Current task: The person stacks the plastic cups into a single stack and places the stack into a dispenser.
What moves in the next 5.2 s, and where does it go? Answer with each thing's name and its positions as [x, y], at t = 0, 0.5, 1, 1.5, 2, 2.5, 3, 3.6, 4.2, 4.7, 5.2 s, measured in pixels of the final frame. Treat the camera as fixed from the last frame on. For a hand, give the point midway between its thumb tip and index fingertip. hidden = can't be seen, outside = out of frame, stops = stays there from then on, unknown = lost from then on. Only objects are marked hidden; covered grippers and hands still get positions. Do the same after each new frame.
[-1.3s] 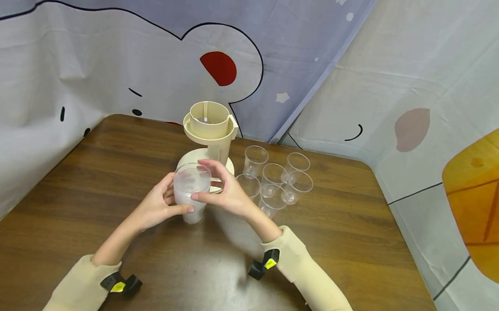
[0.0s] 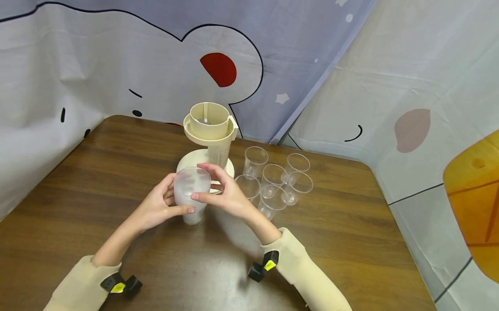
right hand: [198, 179] [198, 179] [205, 180] [220, 184] [235, 187] [257, 188] [274, 186] [281, 193] [280, 199] stops

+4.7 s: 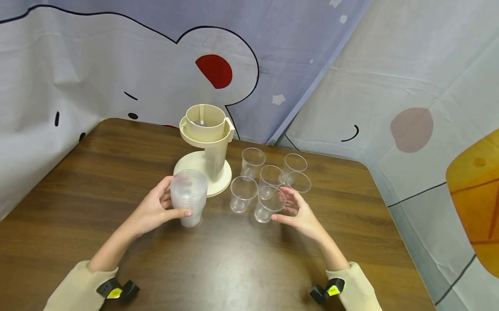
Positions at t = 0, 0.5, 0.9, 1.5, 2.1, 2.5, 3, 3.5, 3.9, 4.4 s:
clear plastic cup: [268, 205] [268, 205] [268, 204] [270, 205] [274, 207] [272, 202] [269, 193] [260, 190] [250, 183] [235, 179]
right hand: [276, 201] [274, 200] [272, 200] [273, 200] [277, 200] [275, 198] [273, 189] [264, 184] [253, 178] [241, 174]

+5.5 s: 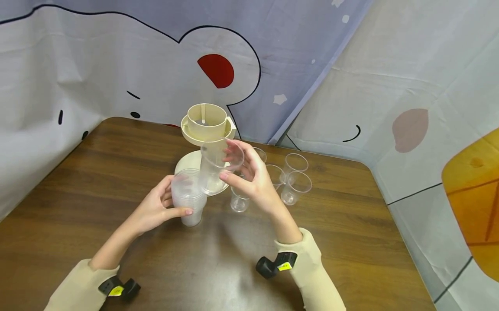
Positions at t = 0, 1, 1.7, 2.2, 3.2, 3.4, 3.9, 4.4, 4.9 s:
clear plastic cup: [219, 165] [201, 163] [195, 168] [193, 174] [191, 184] [190, 186] stops
right hand: [225, 158] [209, 158] [204, 162] [202, 169] [198, 177] [198, 178] [197, 179] stops

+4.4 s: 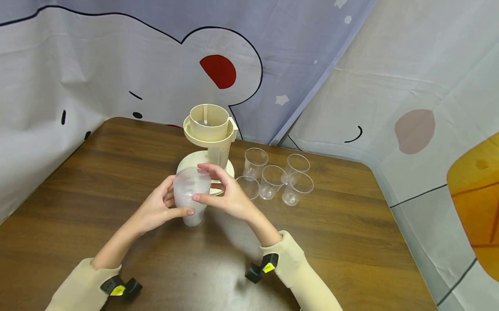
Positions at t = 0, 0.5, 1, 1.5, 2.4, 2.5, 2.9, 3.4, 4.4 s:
right hand: [199, 180] [202, 182] [217, 181] [237, 179] [258, 189] [258, 190] [254, 192] [251, 191] [245, 191]

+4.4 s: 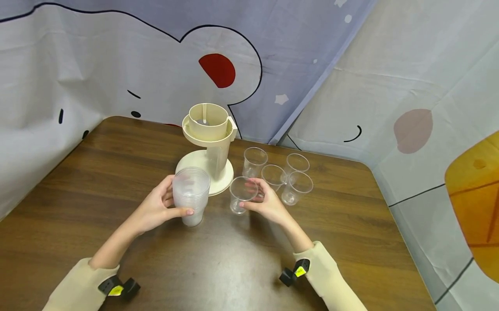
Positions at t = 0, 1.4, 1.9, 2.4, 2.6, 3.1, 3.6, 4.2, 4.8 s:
clear plastic cup: [242, 194] [245, 187] [245, 183] [246, 179] [246, 176] [241, 171] [236, 168] [232, 163] [227, 160]
right hand: [245, 190] [246, 183] [246, 180] [247, 175] [246, 173] [242, 167] [237, 162] [234, 157] [232, 154]

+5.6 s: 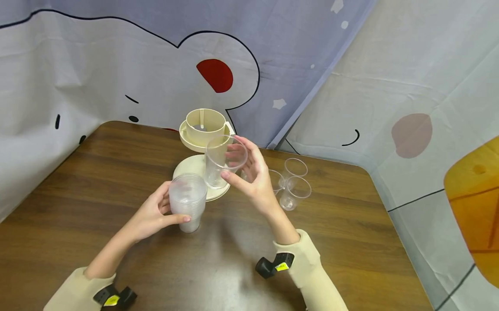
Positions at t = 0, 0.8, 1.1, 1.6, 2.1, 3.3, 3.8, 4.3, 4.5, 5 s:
clear plastic cup: [223, 161] [210, 163] [205, 165] [201, 168] [197, 170] [193, 177] [189, 181] [189, 187] [189, 189] [189, 192]
right hand: [229, 153] [220, 157] [215, 157] [211, 160] [207, 164] [201, 171] [198, 175] [197, 180] unknown

